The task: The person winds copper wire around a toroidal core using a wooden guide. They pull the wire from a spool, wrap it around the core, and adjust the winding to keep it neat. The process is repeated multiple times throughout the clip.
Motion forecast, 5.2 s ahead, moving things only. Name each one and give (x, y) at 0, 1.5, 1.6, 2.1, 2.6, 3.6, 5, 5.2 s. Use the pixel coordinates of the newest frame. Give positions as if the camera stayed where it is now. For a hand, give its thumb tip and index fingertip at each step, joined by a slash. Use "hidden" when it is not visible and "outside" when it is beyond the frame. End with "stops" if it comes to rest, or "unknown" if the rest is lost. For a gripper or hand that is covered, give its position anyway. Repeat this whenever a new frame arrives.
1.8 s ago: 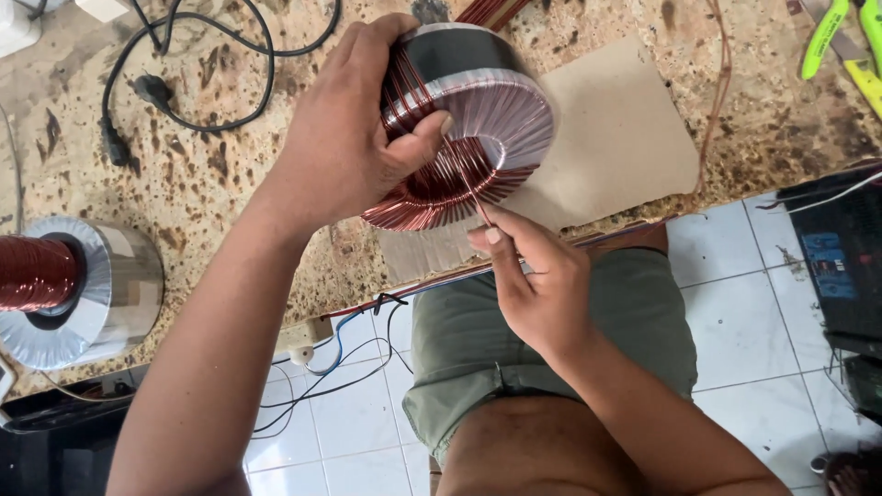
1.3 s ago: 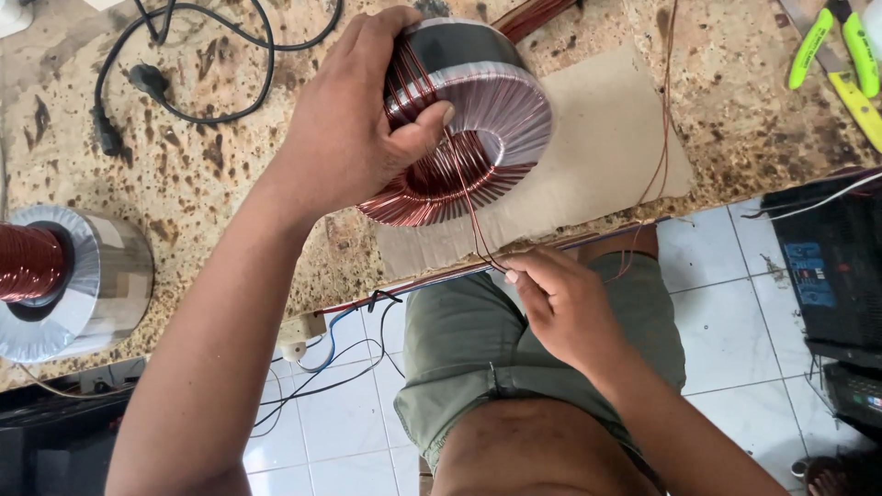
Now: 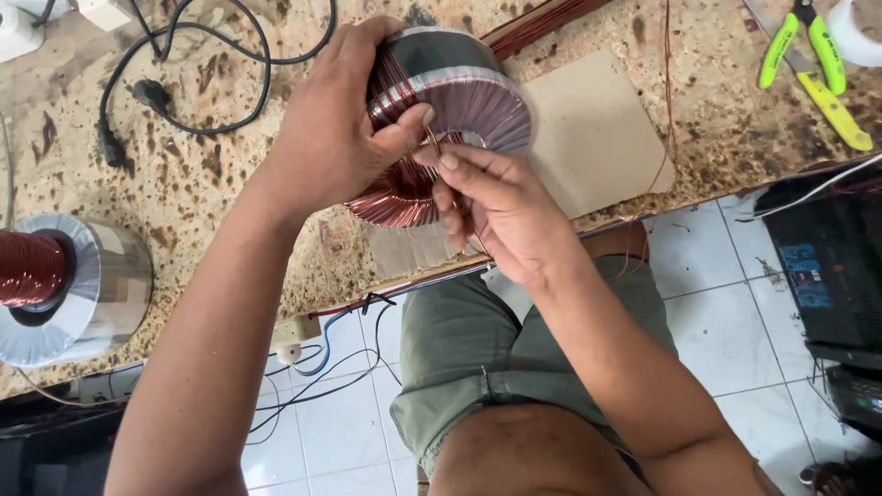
toroidal core with copper windings: (438, 127) (405, 140) (407, 141) (409, 141) (409, 139) (411, 139) (391, 203) (310, 193)
loose length of copper wire: (469, 227) (444, 147) (450, 147) (450, 151) (447, 150) (446, 156) hidden hidden
right hand: (449, 161)/(420, 155) (438, 137)/(438, 61) (450, 144)/(441, 58) (446, 136)/(441, 63) (444, 131)/(441, 64) (433, 139)/(447, 68) unknown

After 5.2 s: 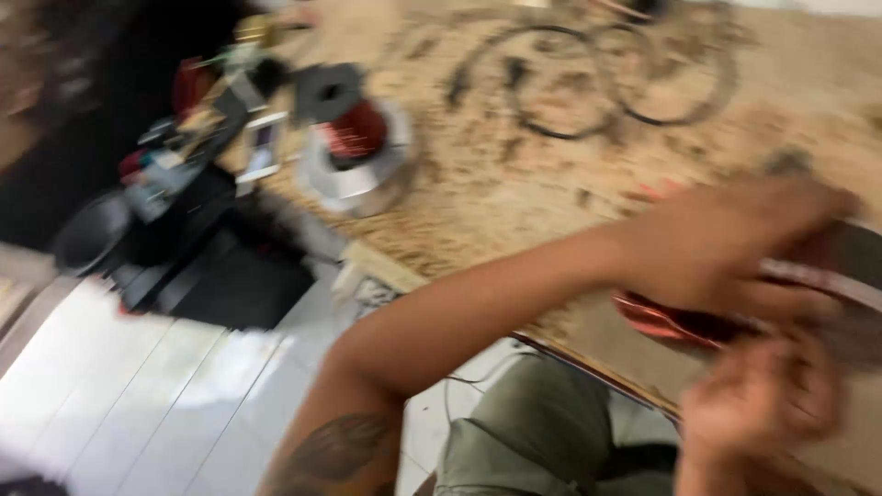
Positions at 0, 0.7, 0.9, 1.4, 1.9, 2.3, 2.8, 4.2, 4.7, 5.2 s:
toroidal core with copper windings: (786, 282) outside outside outside outside outside outside outside outside outside
loose length of copper wire: hidden outside outside outside outside outside outside (873, 473) outside outside
left hand: (818, 311)/(857, 217) outside outside outside outside outside outside outside outside outside
right hand: (780, 341)/(768, 341) outside outside outside outside outside outside unknown

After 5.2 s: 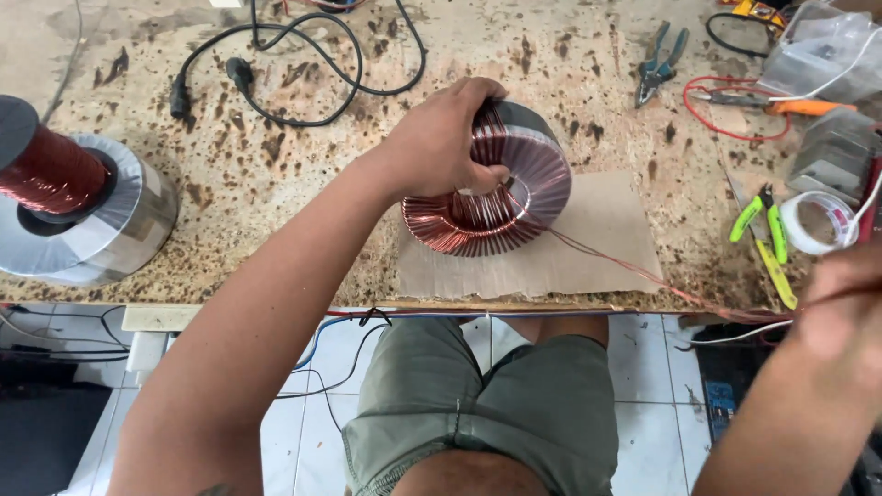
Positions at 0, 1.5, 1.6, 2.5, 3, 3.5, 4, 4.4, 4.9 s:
toroidal core with copper windings: (496, 182) (522, 206) (529, 204) (527, 178) (520, 172) (521, 164) (515, 167) stops
wooden shuttle loaded with copper wire: hidden (493, 201) (493, 201) (493, 201) (535, 96) (505, 40) stops
loose length of copper wire: (648, 276) (480, 275) (480, 275) (480, 275) (480, 275) (480, 275) (520, 97) (533, 34) (510, 48)
blue-handled pliers: (656, 68) (656, 68) (656, 68) (656, 68) (656, 68) (678, 43) (692, 65) stops
left hand: (506, 180)/(499, 96) (498, 236)/(519, 136) (505, 237)/(527, 138) (511, 213)/(527, 111) (496, 212)/(508, 104) (502, 194)/(505, 101) (500, 206)/(501, 97) stops
right hand: outside/(878, 214) (574, 146)/(517, 158) (579, 150)/(515, 156) (566, 149)/(541, 154) (518, 100)/(537, 108) (636, 84)/(637, 79) (513, 125)/(506, 144) (548, 43)/(514, 77) (501, 73)/(498, 73)

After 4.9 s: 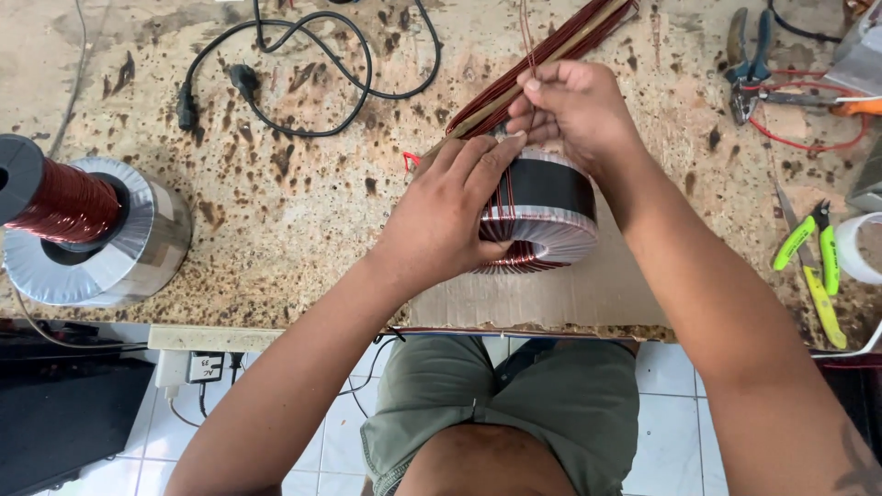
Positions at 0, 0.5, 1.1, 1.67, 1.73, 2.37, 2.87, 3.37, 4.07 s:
toroidal core with copper windings: (532, 212) (523, 214) (522, 212) (518, 180) (523, 177) (520, 210) (522, 219) stops
loose length of copper wire: (531, 66) (513, 44) (514, 69) (501, 138) (503, 137) (548, 56) (565, 34) (574, 2) (570, 3)
left hand: (518, 247)/(518, 140) (516, 216)/(516, 208) (514, 170)/(529, 147) (497, 154)/(519, 132) (499, 153)/(521, 133) (539, 213)/(519, 127) (540, 225)/(525, 145) (536, 223)/(525, 145) (530, 219)/(520, 144)
right hand: (521, 90)/(517, 89) (509, 63)/(500, 48) (511, 36)/(491, 23) (487, 16)/(481, 29) (487, 20)/(470, 16) outside outside outside outside

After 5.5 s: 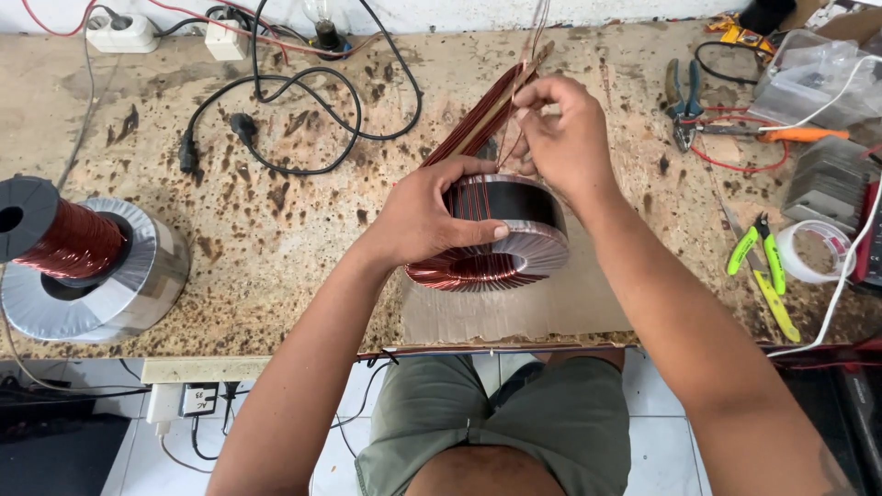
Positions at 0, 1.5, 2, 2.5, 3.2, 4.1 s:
toroidal core with copper windings: (493, 233) (501, 232) (496, 274) (505, 264) (492, 223) (489, 239)
loose length of copper wire: (518, 99) (544, 123) (555, 202) (541, 158) (497, 82) (530, 117)
left hand: (502, 231)/(495, 173) (498, 278)/(485, 178) (513, 343)/(483, 253) (512, 307)/(477, 192) (501, 260)/(466, 167) (503, 254)/(471, 186)
right hand: (520, 117)/(517, 107) (515, 163)/(534, 130) (546, 235)/(547, 189) (531, 181)/(514, 189) (482, 95)/(474, 102) (512, 131)/(491, 143)

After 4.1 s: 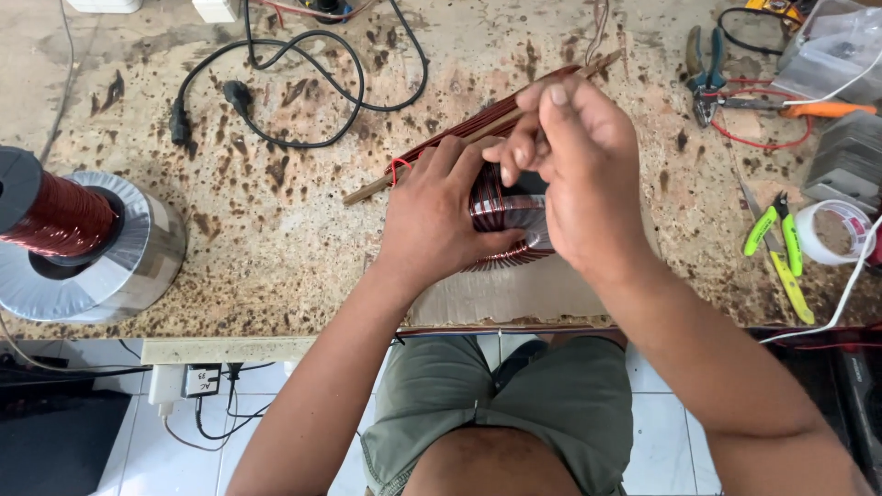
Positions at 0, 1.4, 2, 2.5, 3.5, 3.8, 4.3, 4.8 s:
toroidal core with copper windings: (507, 218) (530, 195) (532, 206) (538, 188) (532, 204) (528, 210) (525, 215) (520, 213)
wooden shuttle loaded with copper wire: (480, 130) (480, 130) (480, 130) (480, 130) (480, 130) (520, 178) (793, 122) hidden
loose length of copper wire: (565, 83) (574, 297) (580, 324) (542, 293) (572, 296) (572, 296) (687, 315) hidden
left hand: (521, 234)/(490, 161) (522, 217)/(536, 175) (528, 213)/(530, 190) (527, 213)/(516, 118) (511, 239)/(499, 148) (508, 240)/(498, 145) (515, 241)/(497, 143) (516, 222)/(491, 130)
right hand: (545, 98)/(520, 112) (553, 310)/(523, 321) (558, 334)/(527, 340) (498, 294)/(484, 297) (687, 242)/(666, 238) (562, 205)/(549, 171) (726, 145)/(761, 109) unknown

